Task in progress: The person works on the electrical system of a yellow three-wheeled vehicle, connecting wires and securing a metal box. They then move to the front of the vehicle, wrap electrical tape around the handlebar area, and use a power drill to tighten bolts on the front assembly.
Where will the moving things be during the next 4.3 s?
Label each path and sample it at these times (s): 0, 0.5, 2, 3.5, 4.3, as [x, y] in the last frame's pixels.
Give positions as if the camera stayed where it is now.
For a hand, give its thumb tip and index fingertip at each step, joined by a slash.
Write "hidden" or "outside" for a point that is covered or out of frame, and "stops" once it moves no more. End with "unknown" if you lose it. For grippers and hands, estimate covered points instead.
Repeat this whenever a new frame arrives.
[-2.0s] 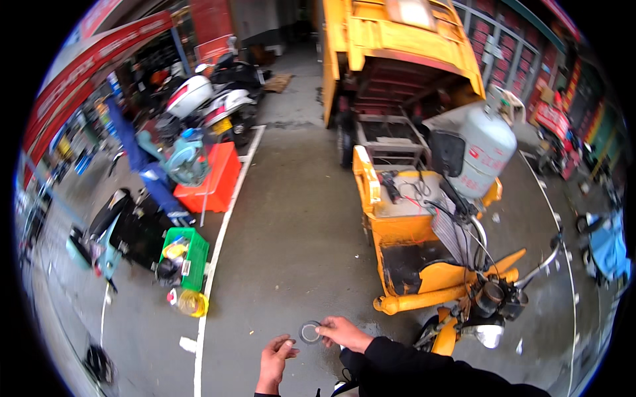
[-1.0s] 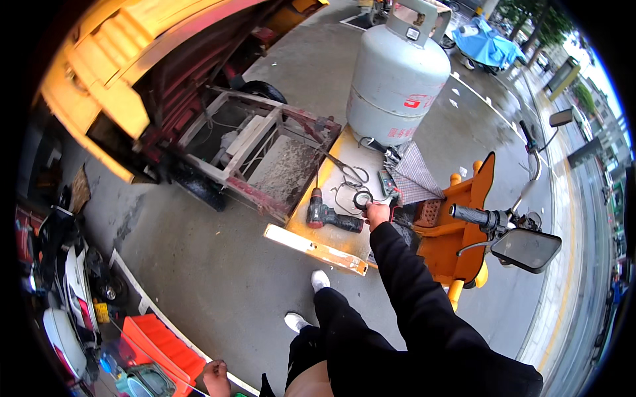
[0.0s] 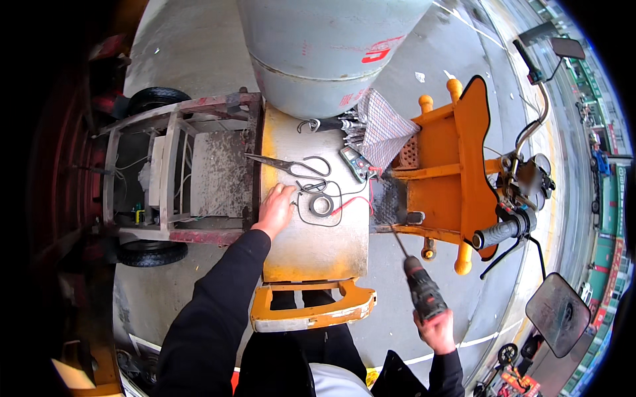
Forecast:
black and red cordless drill: [424, 292] [396, 376] [383, 368] [470, 333] [546, 307]
small dark screw: hidden hidden [267, 175] hidden [554, 254]
left hand: [292, 206]/[293, 190] [305, 201]/[303, 190] [269, 181]/[268, 178] [431, 308]/[432, 306] [555, 249]/[554, 251]
right hand: [415, 318]/[417, 305] [382, 381]/[383, 381] [371, 378]/[373, 377] [458, 336]/[455, 337] [538, 313]/[540, 309]

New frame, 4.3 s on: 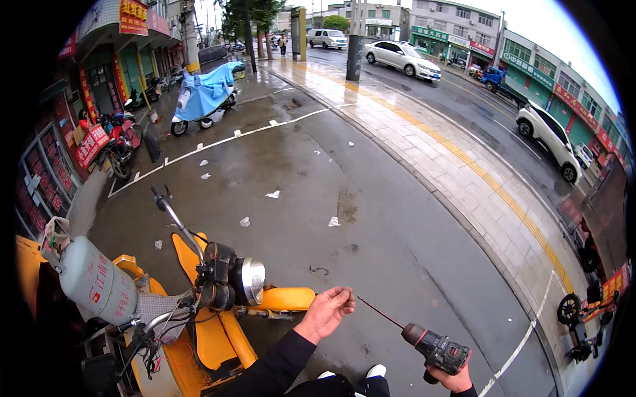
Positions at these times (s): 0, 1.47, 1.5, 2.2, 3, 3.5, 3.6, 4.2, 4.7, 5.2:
black and red cordless drill: [438, 350] [293, 200] [292, 206] [285, 257] [272, 279] [269, 278] [269, 280] [271, 274] [268, 271] [264, 274]
chrome headlight front with visor: [252, 281] [252, 281] [252, 281] [252, 281] [275, 307] [272, 306] [272, 307] [277, 311] [284, 313] [262, 281]
small dark screw: [353, 295] [273, 259] [280, 259] [257, 276] [202, 242] [201, 244] [198, 246] [191, 243] [201, 271] [199, 256]
left hand: [343, 291]/[347, 293] [269, 262]/[275, 261] [271, 262]/[278, 261] [262, 291]/[266, 290] [248, 301]/[261, 307] [253, 291]/[264, 305] [254, 291]/[265, 305] [262, 318]/[266, 314] [267, 314]/[268, 312] [255, 303]/[266, 304]
right hand: [431, 368]/[433, 360] [298, 196]/[286, 203] [298, 199]/[288, 205] [292, 246]/[290, 254] [280, 268]/[270, 280] [278, 267]/[265, 280] [278, 268]/[265, 281] [278, 259]/[267, 275] [272, 261]/[264, 278] [270, 265]/[259, 280]

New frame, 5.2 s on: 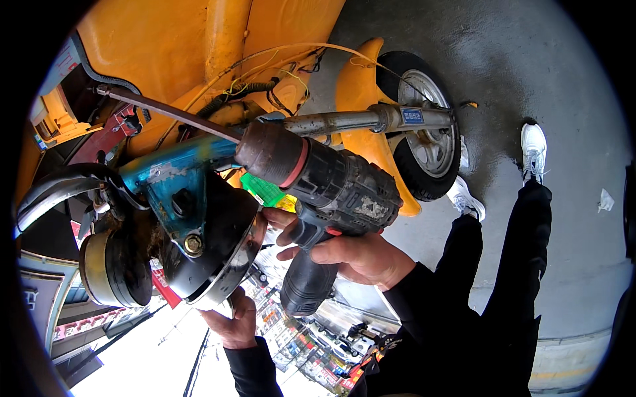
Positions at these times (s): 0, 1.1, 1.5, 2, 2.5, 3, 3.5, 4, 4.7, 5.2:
black and red cordless drill: [328, 194] [341, 199] [352, 210] [342, 209] [334, 181] [319, 175] [332, 178] [341, 177] [312, 187] [306, 169]
chrome headlight front with visor: [235, 273] [232, 270] [230, 275] [232, 276] [239, 276] [242, 271] [231, 277] [232, 278] [248, 278] [254, 260]
small dark screw: [99, 90] [105, 86] [119, 89] [135, 93] [156, 73] [133, 73] hidden hidden hidden hidden
left hand: [190, 288]/[220, 275] [191, 284]/[207, 271] [184, 292]/[196, 273] [180, 288]/[192, 273] [186, 292]/[196, 271] [195, 285]/[207, 265] [184, 288]/[196, 259] [188, 293]/[200, 265] [232, 274]/[243, 248] [219, 254]/[246, 215]
right hand: [315, 257]/[282, 207] [328, 269]/[290, 230] [333, 279]/[298, 237] [324, 269]/[294, 230] [311, 239]/[289, 199] [302, 236]/[279, 201] [314, 233]/[281, 211] [314, 233]/[292, 196] [312, 230]/[283, 209] [320, 223]/[306, 183]

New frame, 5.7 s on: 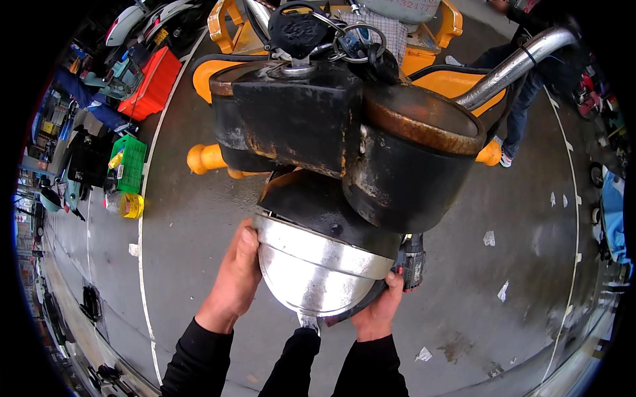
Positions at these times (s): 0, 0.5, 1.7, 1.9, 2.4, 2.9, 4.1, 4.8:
black and red cordless drill: [411, 260] [413, 270] [361, 257] [355, 254] [352, 251] [354, 249] [368, 257] [358, 265]
chrome headlight front with visor: [316, 270] [322, 275] [299, 269] [291, 276] [284, 283] [295, 286] [312, 281] [301, 285]
small dark screw: hidden hidden [417, 135] [412, 126] [414, 121] [418, 119] [435, 121] [419, 118]
left hand: [242, 226]/[275, 222] [244, 224]/[276, 219] [180, 271]/[191, 249] [174, 276]/[171, 247] [164, 280]/[152, 252] [159, 277]/[184, 248] [203, 262]/[213, 255] [206, 256]/[221, 248]
right hand: [391, 272]/[372, 248] [398, 269]/[376, 249] [366, 276]/[352, 244] [364, 274]/[349, 246] [360, 271]/[344, 241] [361, 269]/[344, 240] [375, 279]/[365, 245] [359, 290]/[343, 250]

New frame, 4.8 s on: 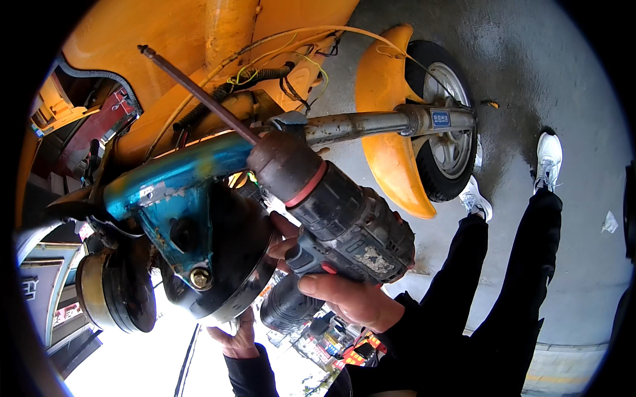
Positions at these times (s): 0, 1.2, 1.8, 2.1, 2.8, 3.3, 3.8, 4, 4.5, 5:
black and red cordless drill: [338, 220] [361, 198] [359, 209] [352, 219] [338, 228] [339, 201] [325, 231] [323, 234] [328, 223] [340, 215]
chrome headlight front with visor: [243, 298] [251, 287] [244, 281] [242, 280] [244, 288] [237, 292] [233, 301] [232, 296] [236, 295] [242, 291]
small dark screw: [142, 49] hidden hidden [171, 35] [132, 29] [136, 12] [106, 41] [100, 48] [121, 39] [127, 46]
left hand: [199, 302]/[211, 287] [196, 302]/[212, 271] [191, 296]/[213, 267] [204, 282]/[211, 266] [213, 262]/[226, 245] [210, 261]/[224, 242] [207, 259]/[221, 238] [207, 255]/[222, 234] [210, 258]/[225, 235] [215, 261]/[232, 239]
right hand: [302, 286]/[285, 230] [312, 250]/[290, 214] [310, 263]/[286, 220] [302, 274]/[289, 225] [286, 273]/[275, 212] [299, 278]/[277, 219] [296, 305]/[275, 242] [297, 310]/[282, 246] [293, 290]/[281, 227] [317, 282]/[297, 220]

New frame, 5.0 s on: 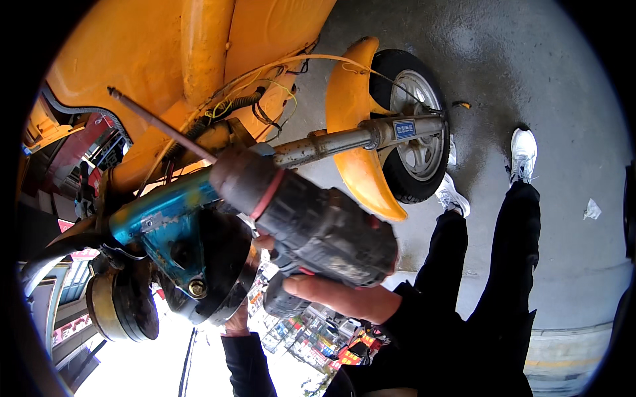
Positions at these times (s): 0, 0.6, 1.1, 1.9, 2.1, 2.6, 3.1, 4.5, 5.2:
black and red cordless drill: [310, 230] [481, 239] [491, 229] [514, 211] [514, 210] [511, 198] [508, 185] [506, 181] [507, 172]
chrome headlight front with visor: [233, 300] [234, 308] [235, 311] [237, 318] [233, 314] [228, 317] stops
small dark screw: [112, 91] [246, 269] [252, 264] [282, 248] [285, 241] [284, 242] [292, 237] [298, 215] [305, 216]
left hand: [206, 274]/[220, 253] [251, 284]/[260, 258] [258, 272]/[267, 253] [262, 291]/[277, 257] [261, 289]/[276, 255] [264, 290]/[280, 255] [264, 288]/[283, 256] [263, 292]/[277, 258] [266, 283]/[265, 258]
right hand: [295, 288]/[274, 236] [487, 288]/[468, 275] [501, 282]/[476, 256] [521, 261]/[510, 224] [516, 253]/[504, 222] [506, 256]/[498, 217] [505, 246]/[492, 203] [498, 248]/[481, 206] [499, 228]/[491, 192]

